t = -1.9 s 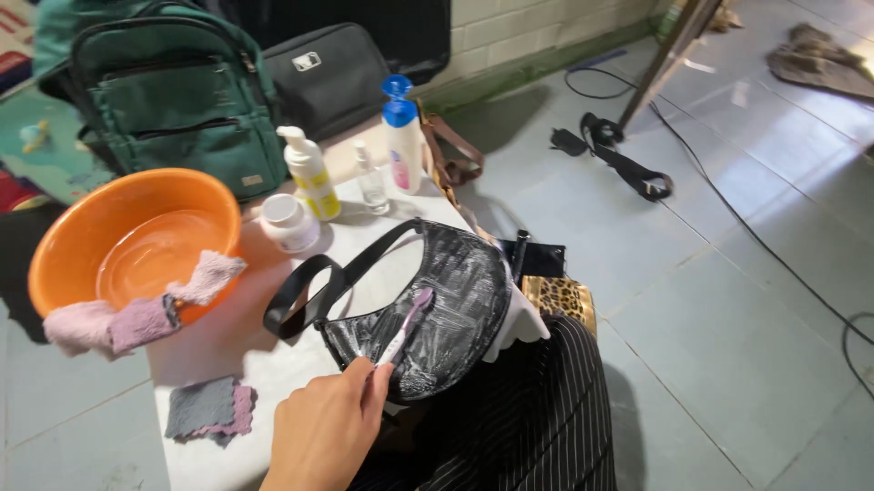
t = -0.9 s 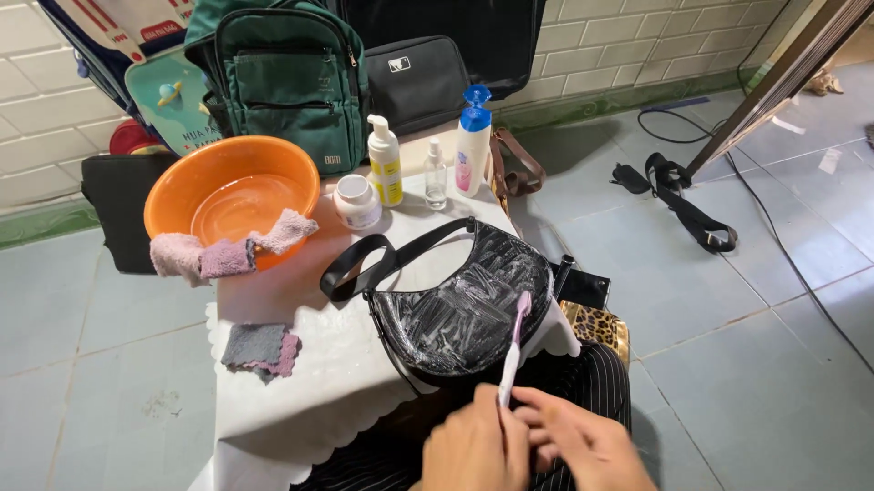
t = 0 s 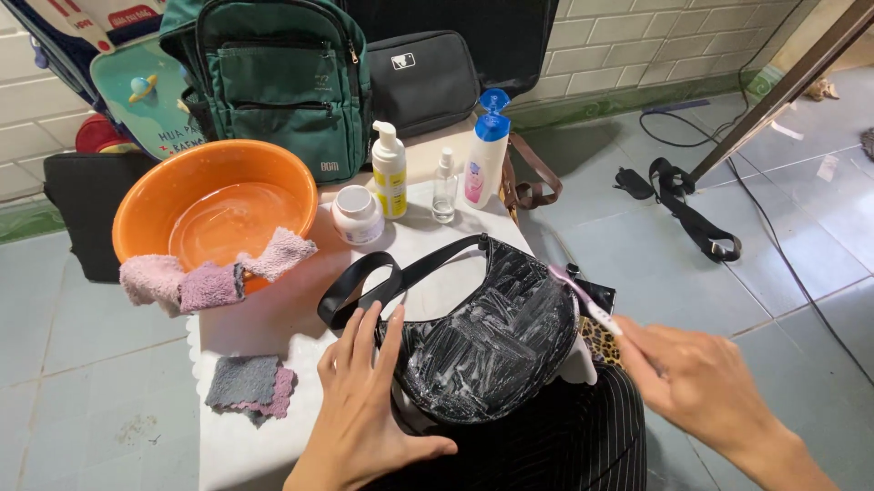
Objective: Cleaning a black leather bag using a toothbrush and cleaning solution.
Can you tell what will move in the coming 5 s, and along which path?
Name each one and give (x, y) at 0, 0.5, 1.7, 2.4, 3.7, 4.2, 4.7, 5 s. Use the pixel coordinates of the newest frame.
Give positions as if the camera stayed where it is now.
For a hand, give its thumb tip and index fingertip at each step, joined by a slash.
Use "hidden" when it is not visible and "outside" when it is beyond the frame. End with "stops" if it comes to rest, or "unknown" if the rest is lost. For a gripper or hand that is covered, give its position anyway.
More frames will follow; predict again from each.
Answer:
purple and white toothbrush: (598, 314) (542, 291) (494, 359) (413, 329) (402, 312) (448, 400) (442, 390) (450, 373)
black leather shoulder bag: (488, 341) (479, 342) (457, 328) stops
left hand: (453, 451)/(403, 309) (404, 403)/(363, 295) (391, 394)/(347, 323) (420, 414)/(352, 326) (413, 412)/(356, 329) stops
right hand: (618, 363)/(598, 351) (571, 324)/(547, 316) (535, 381)/(505, 357) (443, 355)/(425, 339) (436, 333)/(421, 319) (500, 423)/(467, 398) (485, 401)/(463, 379) (489, 393)/(467, 365)

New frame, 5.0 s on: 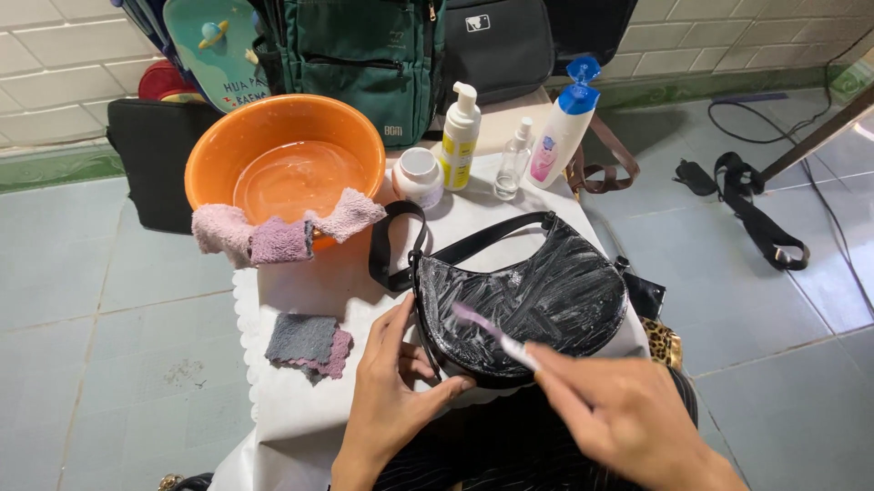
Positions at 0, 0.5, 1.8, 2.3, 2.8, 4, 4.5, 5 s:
purple and white toothbrush: (515, 349) (523, 344) (552, 396) (555, 394) (613, 379) (652, 382) (645, 401) (638, 388)
black leather shoulder bag: (519, 306) (525, 305) (532, 313) (537, 309) (529, 307) (523, 307) stops
left hand: (468, 388)/(418, 294) (473, 386)/(423, 293) (502, 402)/(428, 294) (503, 382)/(428, 294) (509, 381)/(425, 291) (501, 378)/(421, 292) stops
right hand: (557, 374)/(535, 343) (565, 369)/(548, 339) (598, 432)/(575, 390) (586, 450)/(571, 406) (632, 442)/(617, 402) (666, 448)/(659, 413) (654, 453)/(658, 417) (665, 440)/(661, 404)

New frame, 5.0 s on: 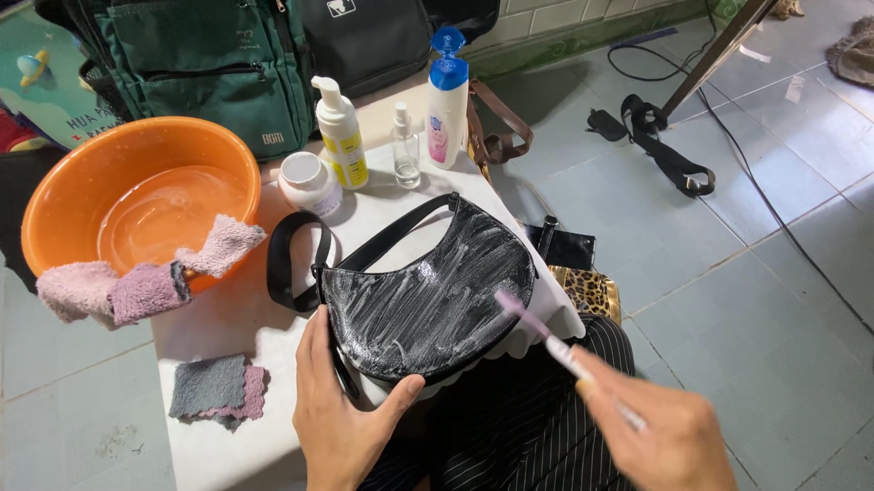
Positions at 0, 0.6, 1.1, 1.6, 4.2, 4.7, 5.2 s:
purple and white toothbrush: (560, 352) (517, 375) (516, 351) (510, 295) (513, 297) (533, 342) (557, 345)
right hand: (590, 396)/(582, 362) (563, 407)/(526, 381) (556, 372)/(525, 351) (552, 313)/(524, 295) (556, 305)/(527, 292) (575, 345)/(538, 324) (600, 354)/(571, 327)

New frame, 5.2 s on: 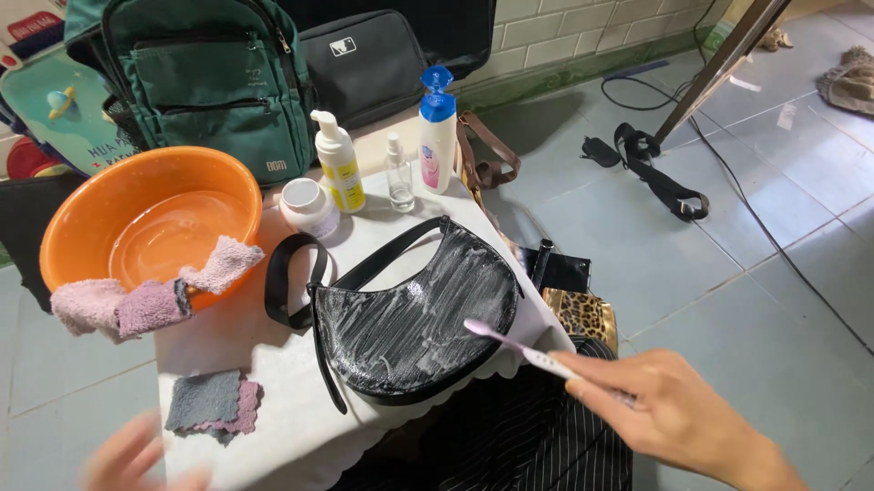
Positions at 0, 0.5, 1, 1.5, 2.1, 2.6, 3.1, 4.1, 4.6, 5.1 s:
purple and white toothbrush: (541, 360) (543, 368) (544, 319) (572, 290) (560, 299) (531, 275) (514, 295) (394, 309) (372, 329) (421, 337)
black leather shoulder bag: (419, 318) (420, 313) (422, 315) (423, 314) (425, 311) (421, 309) (417, 315) (401, 316) stops
right hand: (582, 368)/(554, 343) (575, 397)/(562, 358) (582, 340)/(556, 319) (603, 290)/(575, 279) (600, 297)/(560, 288) (573, 293)/(530, 271) (544, 323)/(508, 309) (421, 338)/(403, 319) (404, 358)/(387, 331) (459, 384)/(432, 349)

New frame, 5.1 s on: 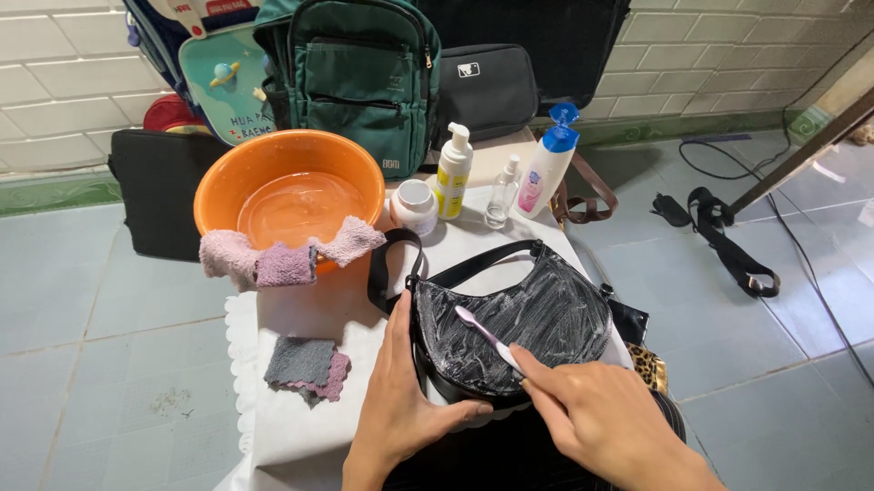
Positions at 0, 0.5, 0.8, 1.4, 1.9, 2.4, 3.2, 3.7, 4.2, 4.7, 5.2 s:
purple and white toothbrush: (505, 353) (502, 342) (528, 345) (494, 371) (461, 345) (513, 386) (548, 421) (610, 415) (596, 432) (598, 436) (608, 431)
right hand: (537, 406)/(513, 366) (521, 390)/(499, 352) (544, 387)/(527, 358) (522, 399)/(506, 372) (478, 388)/(472, 342) (540, 435)/(525, 383) (580, 474)/(555, 426) (640, 478)/(619, 431) (635, 480)/(616, 423) (636, 474)/(618, 426) (634, 479)/(628, 432)

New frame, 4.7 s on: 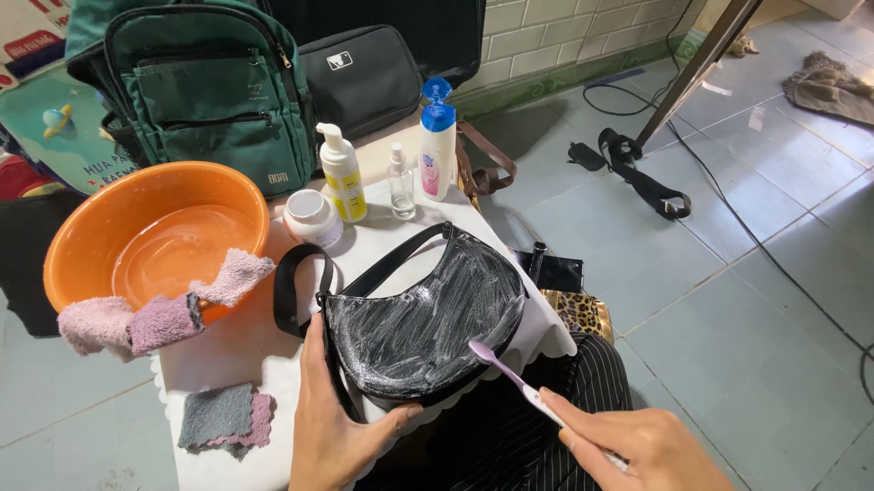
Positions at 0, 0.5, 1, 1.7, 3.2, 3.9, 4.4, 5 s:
purple and white toothbrush: (535, 398) (548, 388) (560, 334) (545, 342) (420, 384) (580, 335) (579, 324) (551, 258)
right hand: (575, 425)/(551, 383) (579, 427)/(566, 384) (591, 379)/(563, 344) (577, 375)/(543, 349) (463, 408)/(436, 376) (616, 361)/(594, 337) (611, 337)/(590, 319) (584, 266)/(562, 254)

